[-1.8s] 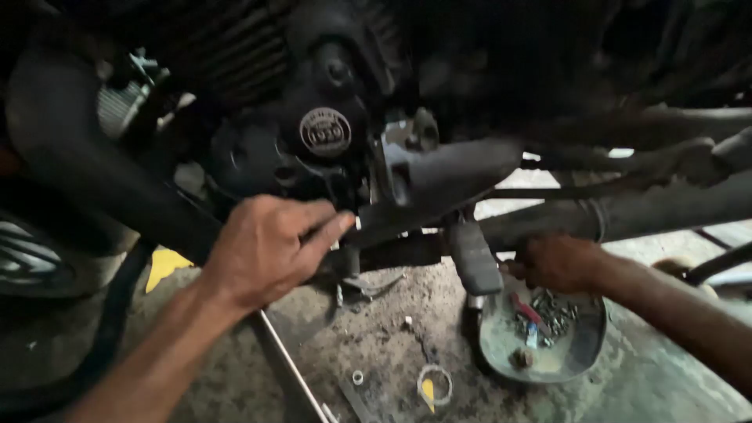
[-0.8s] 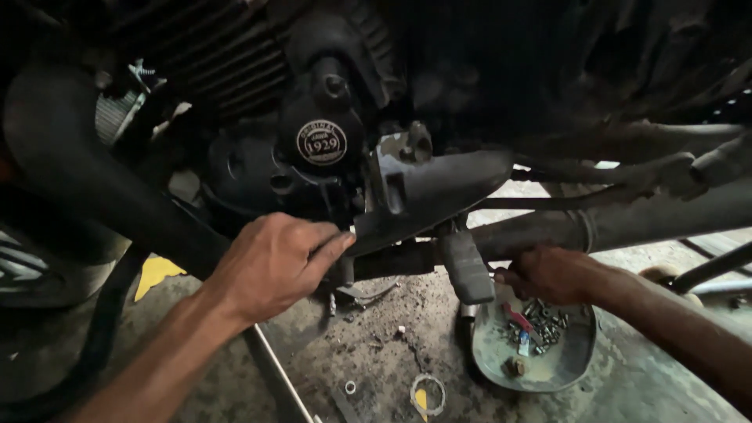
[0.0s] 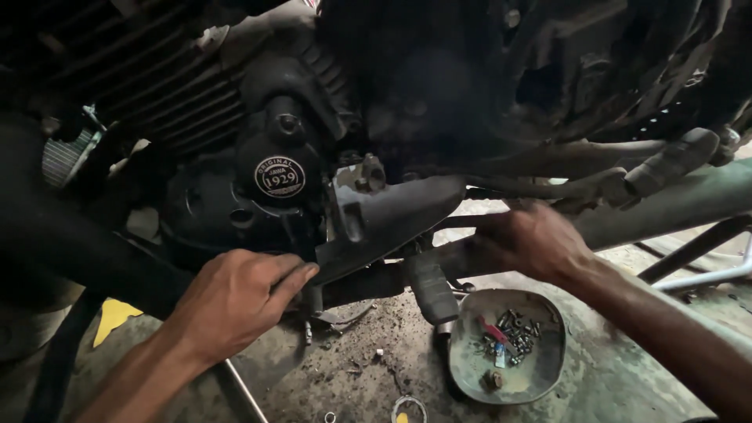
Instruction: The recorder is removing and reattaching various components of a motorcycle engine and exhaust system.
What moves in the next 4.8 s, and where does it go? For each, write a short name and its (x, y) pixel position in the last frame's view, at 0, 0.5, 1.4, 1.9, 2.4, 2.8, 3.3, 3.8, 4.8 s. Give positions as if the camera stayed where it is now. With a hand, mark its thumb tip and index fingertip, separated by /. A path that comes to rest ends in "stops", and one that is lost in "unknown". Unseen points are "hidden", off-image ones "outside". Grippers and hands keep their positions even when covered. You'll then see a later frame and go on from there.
folding rubber footpeg: (431, 288) (431, 288) (431, 288) (431, 288) (431, 288) (431, 288) (431, 288) (433, 288) (437, 265)
right hand: (480, 246)/(481, 232) (485, 274)/(479, 201) (511, 274)/(477, 200) (508, 277)/(480, 210) (510, 280)/(472, 200) (510, 280)/(474, 202) (505, 272)/(481, 207) (454, 269)/(445, 245) (450, 294)/(484, 276)

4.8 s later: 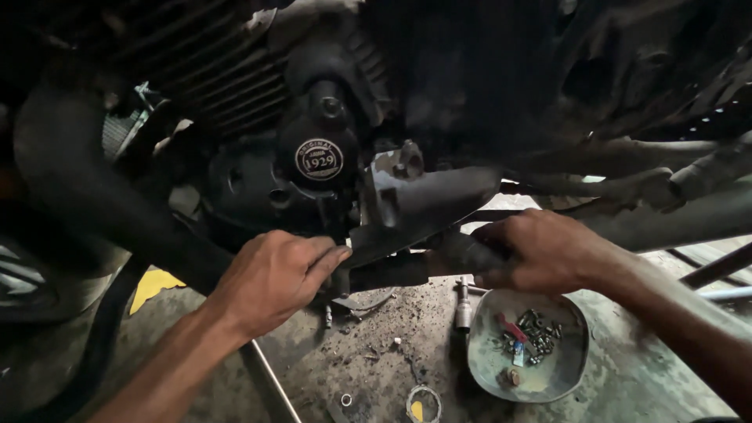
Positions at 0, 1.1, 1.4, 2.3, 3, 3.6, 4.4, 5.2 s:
folding rubber footpeg: (470, 254) (480, 241) (464, 274) (464, 274) (464, 274) (462, 275) (458, 263) (468, 274)
left hand: (342, 254)/(331, 266) (346, 248)/(328, 261) (346, 250)/(329, 260) (344, 252)/(329, 263) (343, 251)/(322, 271) (342, 254)/(329, 268) (346, 253)/(334, 260) (347, 250)/(321, 249)
right hand: (479, 284)/(514, 270) (508, 254)/(538, 215) (499, 279)/(511, 257) (571, 200)/(611, 226) (612, 235)/(621, 228) (453, 321)/(480, 240) (473, 326)/(451, 311) (544, 266)/(539, 232)

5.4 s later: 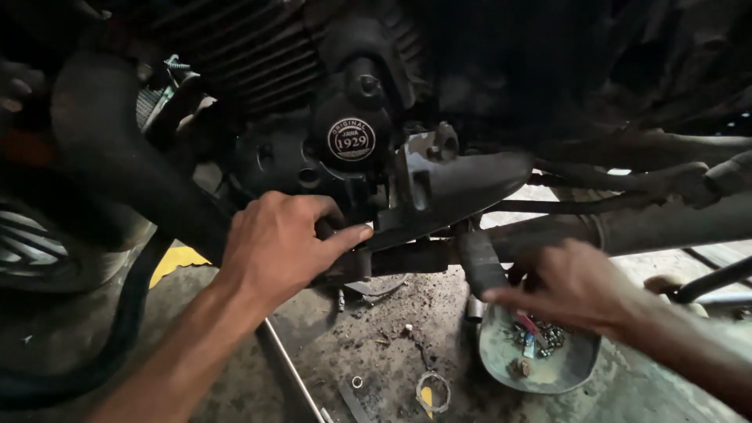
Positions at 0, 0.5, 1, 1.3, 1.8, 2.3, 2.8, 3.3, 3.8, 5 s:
toothed metal lock washer ring: (434, 392) (434, 392) (434, 392) (434, 392) (434, 392) (434, 392) (434, 392) (434, 392) (414, 375) (408, 347)
left hand: (365, 233)/(336, 226) (371, 239)/(340, 232) (356, 270)/(354, 247) (336, 299)/(333, 269) (327, 314)/(330, 273) (326, 320)/(325, 284) (329, 318)/(327, 282) (329, 315)/(327, 281) (367, 352)/(366, 318) (396, 379)/(413, 321)
right hand: (495, 295)/(519, 279) (473, 307)/(517, 303) (475, 306)/(523, 294) (478, 300)/(523, 288) (478, 301)/(518, 287) (478, 298)/(522, 284) (476, 300)/(520, 286) (496, 332)/(529, 322) (426, 397)/(413, 353) (426, 362)/(389, 312)

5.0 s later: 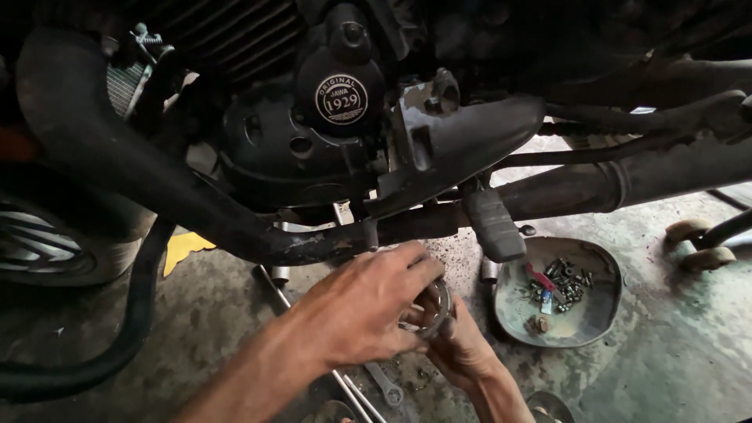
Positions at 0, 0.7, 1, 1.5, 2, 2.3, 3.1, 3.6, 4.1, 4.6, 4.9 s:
toothed metal lock washer ring: (428, 308) (430, 313) (450, 305) (440, 302) (424, 295) (424, 296) (416, 289) (420, 285) (423, 292) (423, 297) (421, 335)
left hand: (418, 341)/(431, 283) (422, 356)/(449, 273) (429, 352)/(453, 273) (425, 353)/(461, 254) (426, 342)/(437, 232) (421, 334)/(431, 250) (417, 329)/(430, 249) (413, 313)/(437, 252) (418, 338)/(440, 229) (404, 335)/(443, 234) (413, 306)/(420, 243)
right hand: (448, 323)/(407, 277) (454, 331)/(412, 279) (494, 306)/(417, 285) (493, 282)/(412, 287) (463, 280)/(409, 286) (462, 283)/(418, 282) (448, 304)/(419, 275) (435, 304)/(426, 259) (430, 318)/(421, 263) (429, 319)/(422, 263) (437, 389)/(435, 327)

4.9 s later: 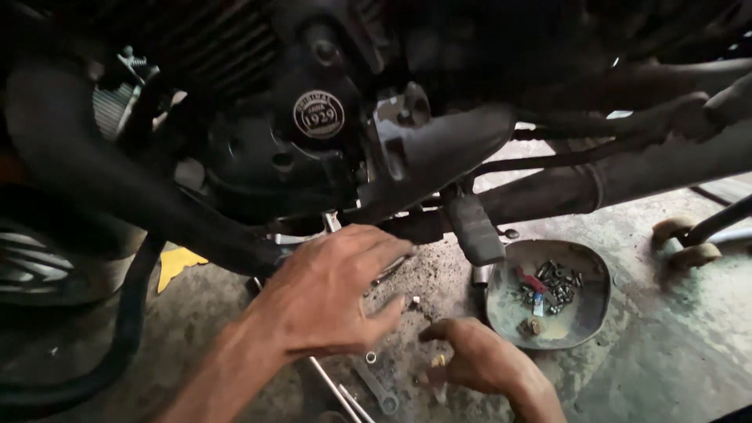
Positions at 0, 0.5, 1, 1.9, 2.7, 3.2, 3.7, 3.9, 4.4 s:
toothed metal lock washer ring: (405, 333) (404, 391) (404, 391) hidden hidden hidden hidden hidden hidden
black engine sprocket cover: (430, 152) (430, 152) (420, 148) (417, 134) (487, 151) (449, 112) (457, 123) (432, 116) (422, 99)
left hand: (396, 305)/(402, 242) (337, 213)/(308, 147) (369, 219)/(350, 215) (362, 206)/(350, 206) (383, 243)/(368, 259) (372, 195)/(350, 228) (341, 170)/(324, 171) (343, 172)/(326, 175) (336, 167)/(322, 184)
right hand: (426, 387)/(423, 325) (492, 51)/outside (483, 178)/(469, 97) (486, 151)/(492, 91) unknown

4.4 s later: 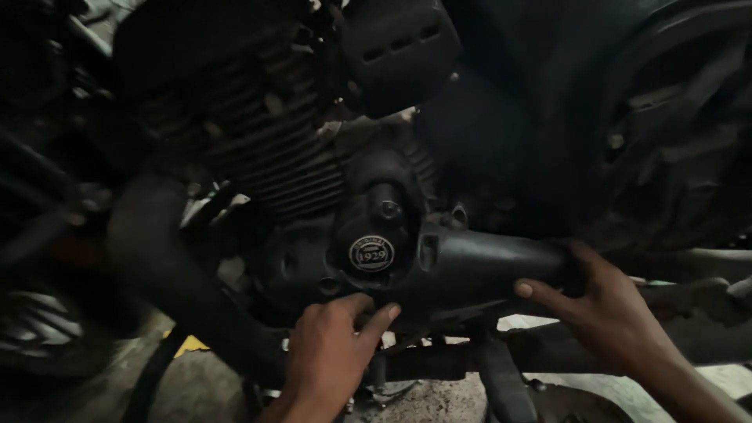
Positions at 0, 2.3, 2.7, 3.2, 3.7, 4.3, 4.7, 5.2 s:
black engine sprocket cover: (472, 268) (475, 285) (476, 311) (471, 314) (468, 316) (478, 317) (476, 316) (466, 328)
right hand: (514, 287)/(551, 262) (517, 313)/(538, 259) (528, 345)/(538, 296) (527, 352)/(530, 305) (524, 353)/(533, 313) (525, 354)/(542, 315) (526, 352)/(537, 310) (525, 361)/(531, 318)

